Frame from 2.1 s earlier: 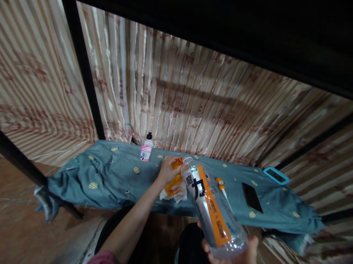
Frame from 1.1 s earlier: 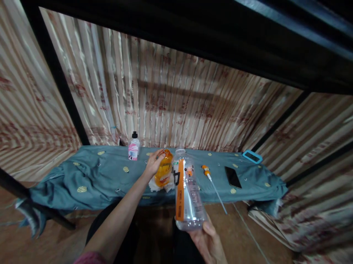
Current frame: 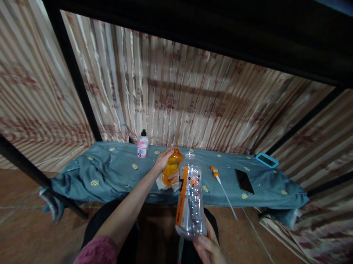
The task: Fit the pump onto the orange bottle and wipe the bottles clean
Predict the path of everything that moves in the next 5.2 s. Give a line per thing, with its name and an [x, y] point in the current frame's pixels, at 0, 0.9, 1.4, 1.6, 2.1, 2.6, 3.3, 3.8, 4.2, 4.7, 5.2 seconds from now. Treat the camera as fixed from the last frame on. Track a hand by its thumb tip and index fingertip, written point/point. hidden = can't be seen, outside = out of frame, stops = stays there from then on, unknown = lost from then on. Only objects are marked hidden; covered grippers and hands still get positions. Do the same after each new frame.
clear plastic bottle with orange label: [190, 198] [187, 194] [162, 195] [155, 193] [141, 168] [142, 166] stops
white bottle cap: hidden hidden [191, 178] [191, 178] [191, 178] [191, 179] [153, 155] [144, 151] hidden hidden hidden
left hand: [173, 151]/[176, 150] [167, 156]/[165, 149] [163, 199]/[162, 186] [158, 196]/[154, 186] [148, 173]/[139, 165] [149, 172]/[140, 164] [151, 174]/[142, 163] stops
right hand: [203, 236]/[199, 210] [191, 234]/[192, 203] [158, 235]/[173, 200] [149, 234]/[167, 196] [179, 207]/[185, 195] [190, 181]/[194, 173] [155, 160]/[154, 152] [148, 156]/[144, 149] [140, 157]/[149, 152] [136, 155]/[148, 152] [138, 154]/[146, 150]

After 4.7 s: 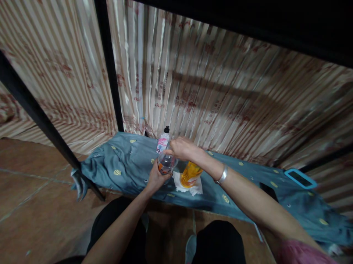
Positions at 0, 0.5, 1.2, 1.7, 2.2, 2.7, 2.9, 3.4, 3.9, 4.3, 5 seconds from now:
orange pump with tube: [258, 232] [258, 232] [258, 232] [240, 182] [258, 183] [271, 142] [270, 133] [234, 134] [215, 142] [213, 143] [218, 143]
left hand: [171, 173]/[163, 159] [171, 172]/[163, 160] [170, 173]/[160, 163] [169, 173]/[159, 161] [161, 182]/[159, 173] [199, 171]/[188, 151] [198, 172]/[188, 151] [199, 172]/[193, 155] [198, 171]/[194, 158] stops
right hand: [162, 152]/[172, 150] [164, 151]/[170, 148] [219, 181]/[222, 176] [233, 185]/[237, 185] [253, 181]/[253, 182] [262, 143]/[262, 143] [260, 134]/[261, 134] [216, 144]/[218, 137] [203, 156]/[203, 149] [201, 156]/[203, 151] [204, 155]/[200, 151]

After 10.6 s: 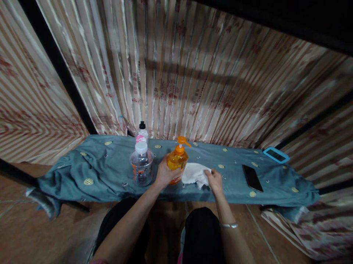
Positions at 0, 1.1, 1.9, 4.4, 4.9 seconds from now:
orange bottle: [176, 165] [182, 159] [182, 167] [178, 162] [179, 161]
orange pump with tube: [181, 145] [191, 146] [193, 148] [183, 144] [184, 143]
white tissue: [195, 175] [186, 160] [186, 167] [200, 161] [184, 173]
left hand: [179, 168]/[174, 156] [188, 182]/[180, 158] [186, 173]/[178, 156] [184, 167]/[175, 155] [181, 167]/[175, 152]
right hand: [206, 170]/[206, 173] [179, 160]/[190, 150] [189, 166]/[196, 155] [200, 161]/[194, 156] [179, 178]/[178, 171]

